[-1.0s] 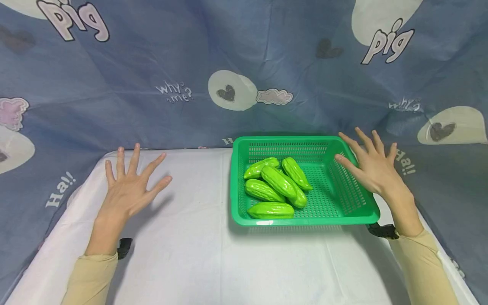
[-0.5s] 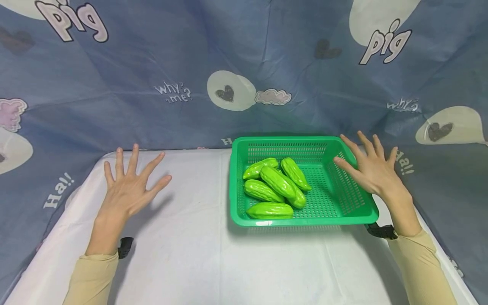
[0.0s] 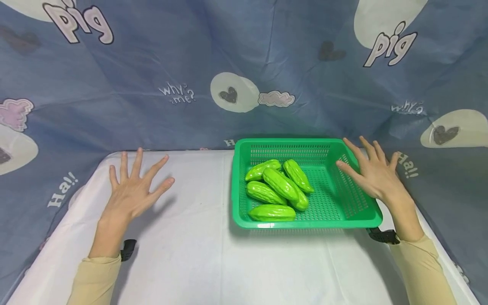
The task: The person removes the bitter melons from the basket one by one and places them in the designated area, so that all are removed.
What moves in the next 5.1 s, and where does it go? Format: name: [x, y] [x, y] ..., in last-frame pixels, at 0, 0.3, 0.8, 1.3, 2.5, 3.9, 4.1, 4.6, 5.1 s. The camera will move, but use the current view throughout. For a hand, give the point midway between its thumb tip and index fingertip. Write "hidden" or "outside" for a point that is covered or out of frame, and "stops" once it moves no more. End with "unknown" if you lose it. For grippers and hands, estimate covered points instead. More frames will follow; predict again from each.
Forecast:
left hand: [164, 169] [174, 170] [198, 169] [222, 171] [260, 172] [280, 187] [280, 187] [277, 186] [278, 180]

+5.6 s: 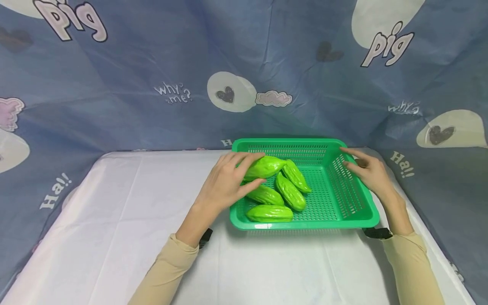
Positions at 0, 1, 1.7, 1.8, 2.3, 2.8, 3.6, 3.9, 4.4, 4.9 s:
green bitter melon: [264, 168] [210, 154] [211, 167] [211, 168] stops
left hand: [259, 168] [211, 150] [210, 159] [210, 160] [210, 160] [210, 160] [210, 160] [219, 169] [219, 180] [220, 179]

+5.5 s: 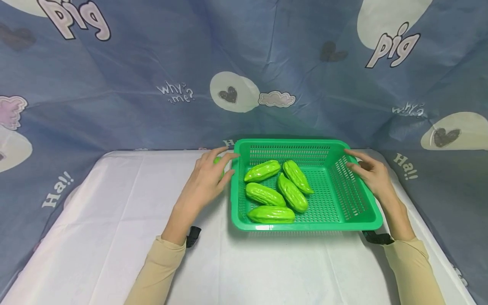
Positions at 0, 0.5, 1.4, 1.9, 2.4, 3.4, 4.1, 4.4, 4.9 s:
green bitter melon: [265, 195] [265, 195] [265, 195] [276, 198] [279, 191] [252, 167] [225, 160] [208, 159] [201, 162]
left hand: [231, 164] [259, 180] [271, 190] [270, 191] [272, 186] [255, 169] [224, 158] [208, 157] [198, 159]

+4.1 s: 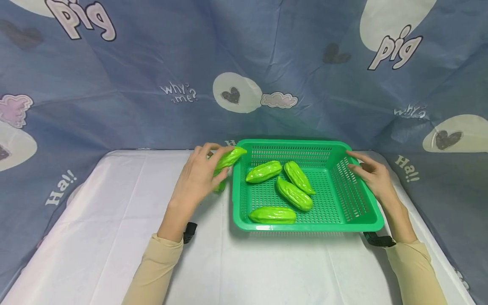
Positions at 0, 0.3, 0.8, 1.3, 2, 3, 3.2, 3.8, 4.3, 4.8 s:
green bitter melon: [228, 159] [211, 158] [203, 162] [205, 168] [206, 171] [203, 174] stops
left hand: [226, 159] [210, 157] [200, 159] [200, 164] [202, 167] [210, 161] [219, 159] [253, 166] [275, 186] [283, 206]

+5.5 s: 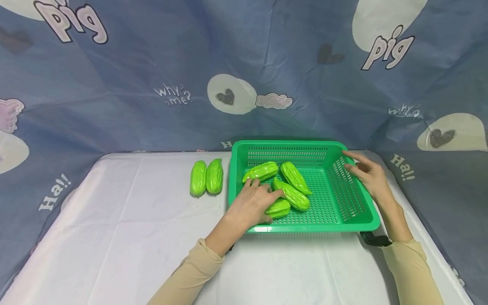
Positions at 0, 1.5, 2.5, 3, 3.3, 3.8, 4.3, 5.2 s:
green bitter melon: [275, 208] [263, 187] [242, 167] [232, 166] [221, 164] [193, 162] [181, 165] [185, 173]
left hand: [273, 209] [259, 180] [238, 171] [232, 167] [221, 166] [190, 163] [183, 164] [182, 167]

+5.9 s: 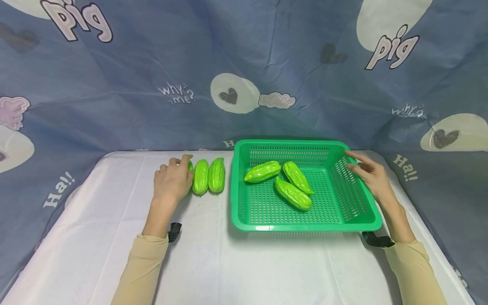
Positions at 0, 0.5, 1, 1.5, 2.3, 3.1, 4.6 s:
green bitter melon: [294, 194] [294, 194] [294, 194] [294, 194] [294, 194] [294, 194] [287, 204]
left hand: [187, 162] [207, 159] [232, 164] [254, 172] [281, 190] [294, 202] [278, 198]

